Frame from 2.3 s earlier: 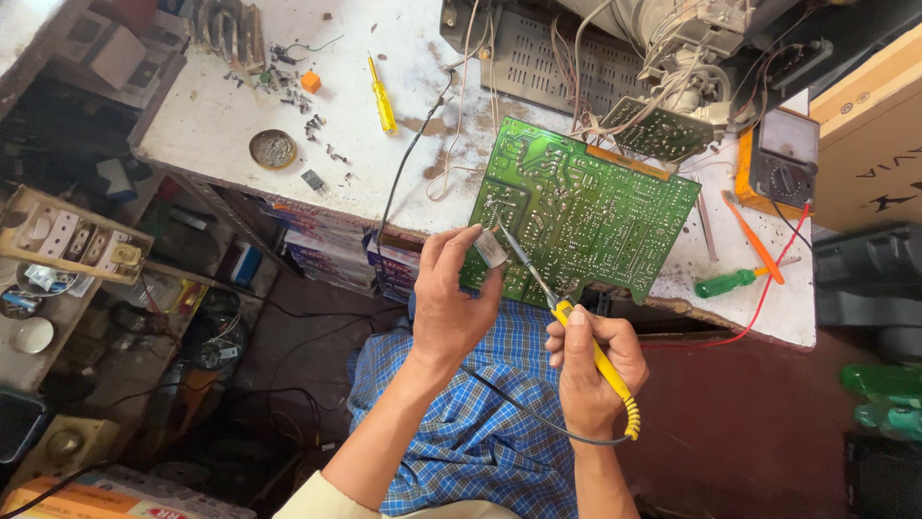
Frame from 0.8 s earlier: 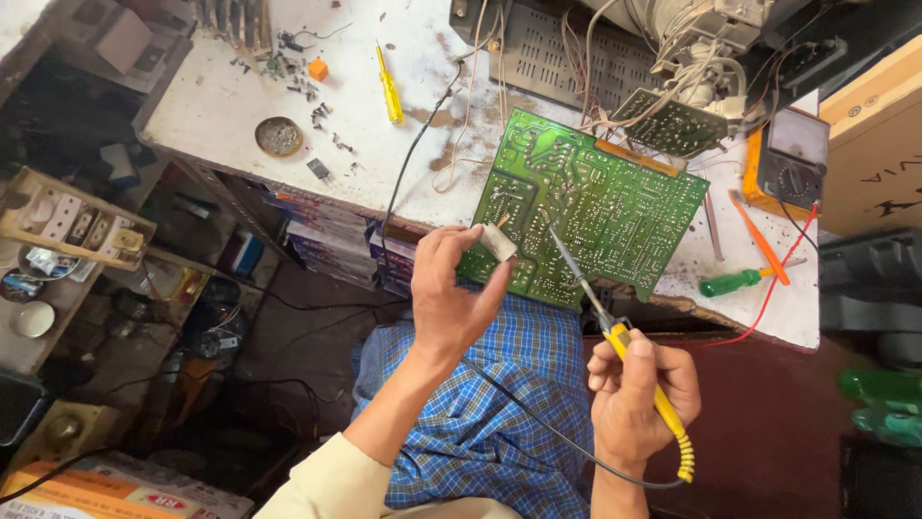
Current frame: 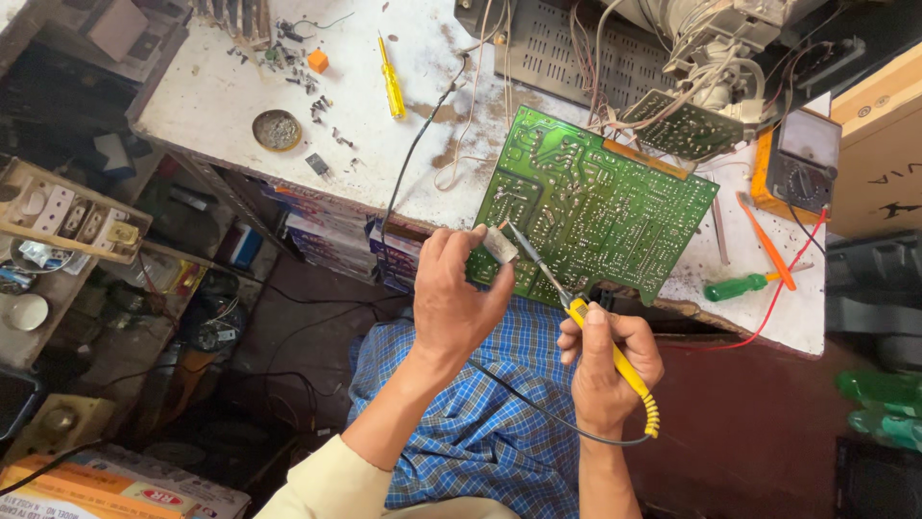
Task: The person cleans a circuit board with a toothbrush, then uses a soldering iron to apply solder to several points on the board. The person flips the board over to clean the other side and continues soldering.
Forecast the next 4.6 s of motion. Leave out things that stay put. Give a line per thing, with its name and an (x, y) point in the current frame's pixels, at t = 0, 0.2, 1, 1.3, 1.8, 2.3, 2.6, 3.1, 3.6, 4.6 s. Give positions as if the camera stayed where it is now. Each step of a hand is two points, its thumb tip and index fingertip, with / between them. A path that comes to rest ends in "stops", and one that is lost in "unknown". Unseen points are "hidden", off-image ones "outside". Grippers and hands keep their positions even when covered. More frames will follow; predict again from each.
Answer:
yellow soldering iron: (583, 317) (585, 319) (581, 319) (578, 318) (576, 315) (572, 314) (574, 317) (575, 315) (571, 309) (628, 334)
small grey solder wire spool: (498, 245) (498, 245) (498, 245) (498, 244) (499, 245) (496, 243) (499, 244) (498, 241) (496, 238) (461, 264)
right hand: (599, 312)/(591, 322) (600, 313)/(590, 322) (593, 319)/(591, 315) (585, 320)/(585, 314) (581, 313)/(581, 313) (577, 310)/(577, 315) (579, 314)/(577, 314) (582, 313)/(579, 312) (579, 308)/(573, 311) (648, 339)/(644, 336)

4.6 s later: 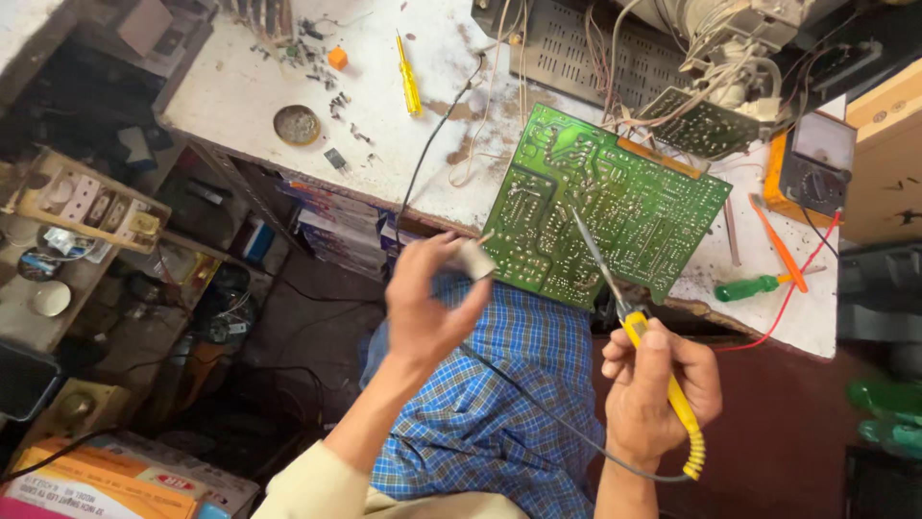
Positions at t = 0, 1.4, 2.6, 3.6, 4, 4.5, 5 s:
yellow soldering iron: (638, 332) (585, 317) (579, 319) (578, 321) (577, 318) (670, 358) (477, 254)
small grey solder wire spool: (474, 259) (509, 243) (507, 243) (507, 244) (507, 242) (397, 185) (288, 129)
left hand: (474, 278)/(451, 248) (514, 264)/(490, 230) (512, 264)/(489, 230) (511, 266)/(488, 233) (513, 264)/(488, 232) (272, 401)/(245, 401) (301, 147)/(275, 115)
right hand: (658, 337)/(654, 334) (595, 315)/(592, 318) (590, 321)/(586, 320) (588, 323)/(584, 323) (585, 321)/(582, 320) (691, 358)/(690, 363) (490, 258)/(492, 250)

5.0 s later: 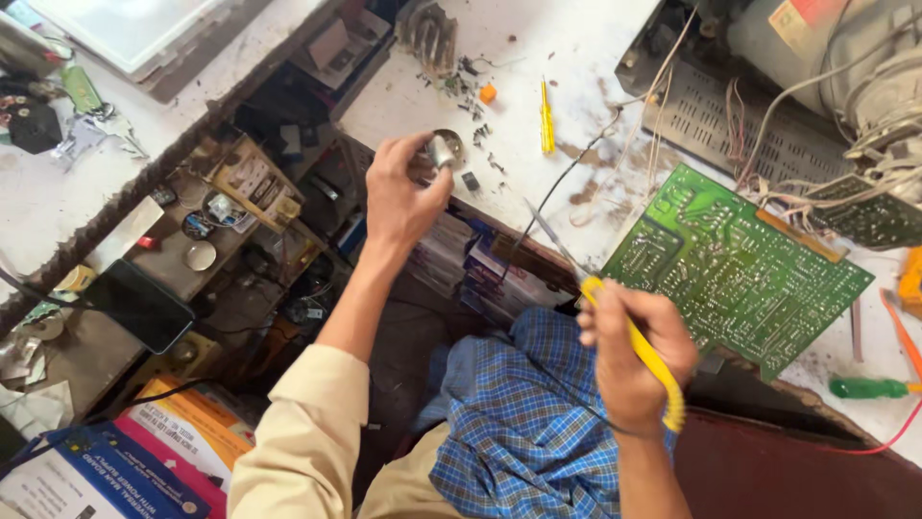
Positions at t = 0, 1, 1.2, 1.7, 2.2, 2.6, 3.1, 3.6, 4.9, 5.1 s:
yellow soldering iron: (596, 296) (509, 181) (567, 222) (776, 409) (710, 387) (698, 379) (685, 379) (689, 383) (682, 385) (680, 383)
small grey solder wire spool: (438, 151) (442, 138) (443, 144) (627, 299) (623, 292) stops
left hand: (445, 169)/(429, 138) (442, 150)/(433, 119) (447, 160)/(434, 127) (629, 320)/(608, 281) (626, 310)/(605, 279) stops
right hand: (611, 302)/(612, 295) (508, 168)/(507, 178) (579, 220)/(575, 226) (806, 413)/(793, 424) (732, 388)/(724, 393) (718, 380)/(709, 383) (691, 382)/(692, 382) (702, 384)/(696, 382) (695, 387)/(688, 388) (694, 387)/(686, 388)

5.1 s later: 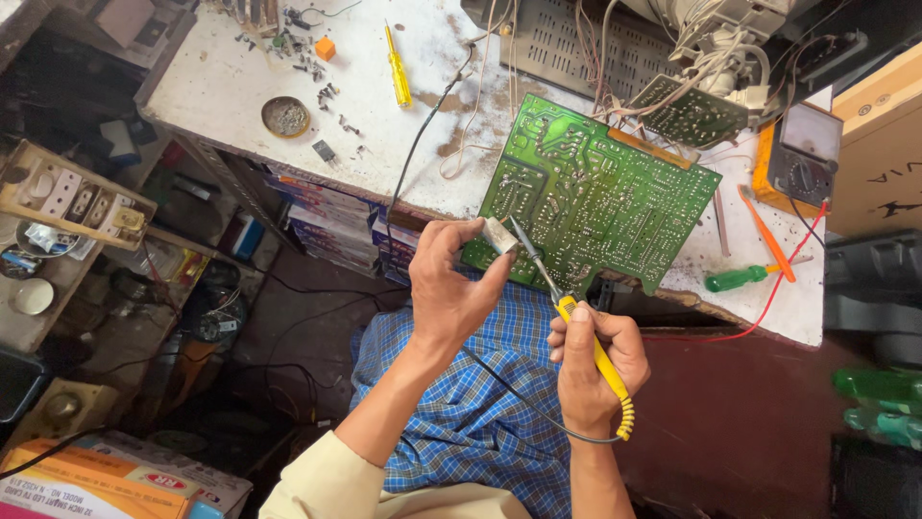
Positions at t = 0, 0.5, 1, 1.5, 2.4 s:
yellow soldering iron: (571, 313) (565, 312) (568, 311) (563, 309) (609, 329)
small grey solder wire spool: (498, 235) (496, 234) (499, 232) (498, 231) (473, 248)
left hand: (506, 254)/(481, 224) (504, 251)/(479, 223) (506, 253)/(480, 223) (507, 248)/(480, 219) (473, 264)/(452, 231)
right hand: (582, 314)/(577, 316) (572, 313)/(569, 314) (577, 312)/(573, 313) (571, 315)/(571, 312) (629, 334)/(624, 335)

